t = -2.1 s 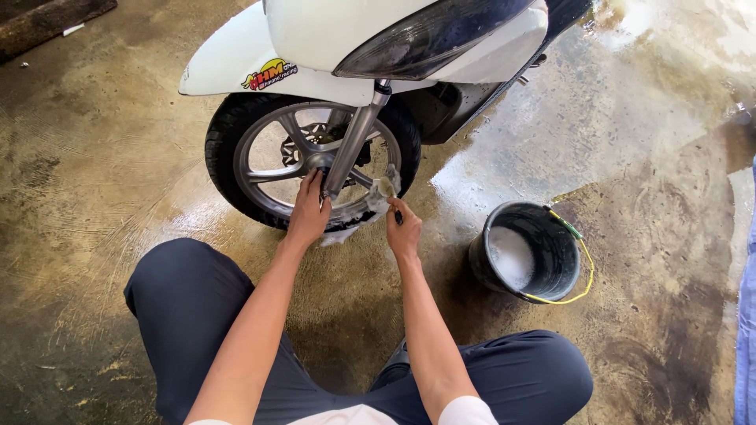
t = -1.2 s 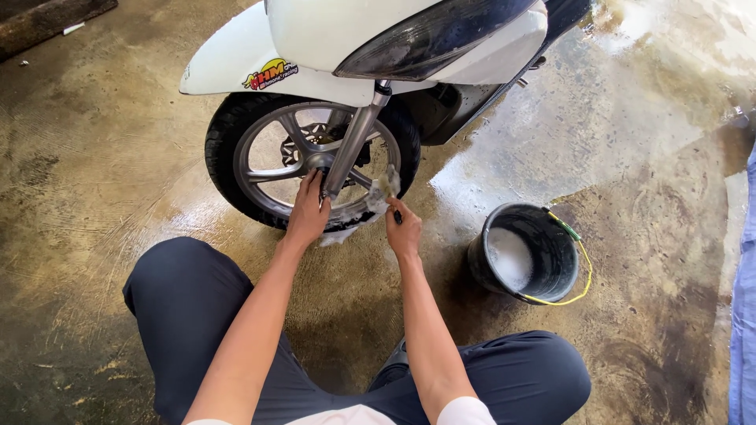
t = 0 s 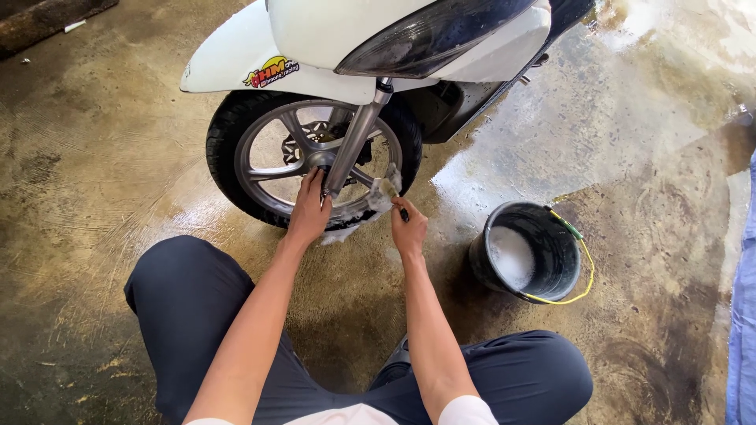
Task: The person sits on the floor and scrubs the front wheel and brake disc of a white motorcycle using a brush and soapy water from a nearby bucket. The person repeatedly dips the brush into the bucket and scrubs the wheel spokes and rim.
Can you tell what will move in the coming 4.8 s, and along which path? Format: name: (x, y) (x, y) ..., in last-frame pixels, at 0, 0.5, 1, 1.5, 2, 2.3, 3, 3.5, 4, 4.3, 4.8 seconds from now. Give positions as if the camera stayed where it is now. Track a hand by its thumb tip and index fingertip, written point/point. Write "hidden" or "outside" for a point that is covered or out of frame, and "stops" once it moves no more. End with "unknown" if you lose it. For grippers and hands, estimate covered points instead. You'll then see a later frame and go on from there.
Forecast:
small black-handled brush: (396, 199) (399, 197) (399, 197) (402, 188) (400, 201) (404, 198) (405, 191) (397, 176) stops
right hand: (395, 209)/(391, 200) (397, 208)/(393, 199) (397, 207)/(392, 197) (402, 205)/(399, 192) (402, 208)/(399, 199) (403, 197)/(403, 196) (402, 196)/(399, 188) (396, 183)/(393, 178) (404, 190)/(401, 185) (396, 185)/(395, 181) (405, 187)/(399, 178)

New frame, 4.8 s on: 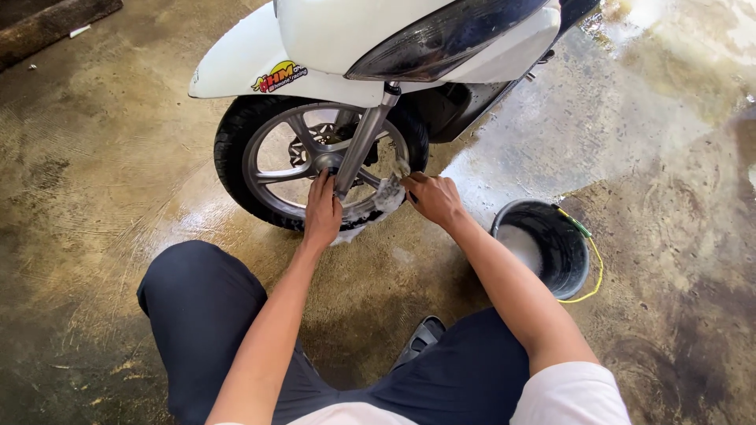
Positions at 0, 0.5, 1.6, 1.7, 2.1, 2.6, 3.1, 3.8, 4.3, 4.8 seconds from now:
small black-handled brush: (406, 179) (407, 185) (405, 181) (402, 192) (407, 187) (401, 194) (399, 192) (402, 186) (396, 193) (404, 185)
right hand: (410, 190)/(405, 182) (411, 198)/(406, 192) (410, 197)/(400, 184) (409, 199)/(403, 193) (414, 200)/(405, 191) (408, 205)/(402, 197) (404, 206)/(399, 197) (408, 200)/(400, 190) (403, 204)/(400, 198) (407, 200)/(405, 191)

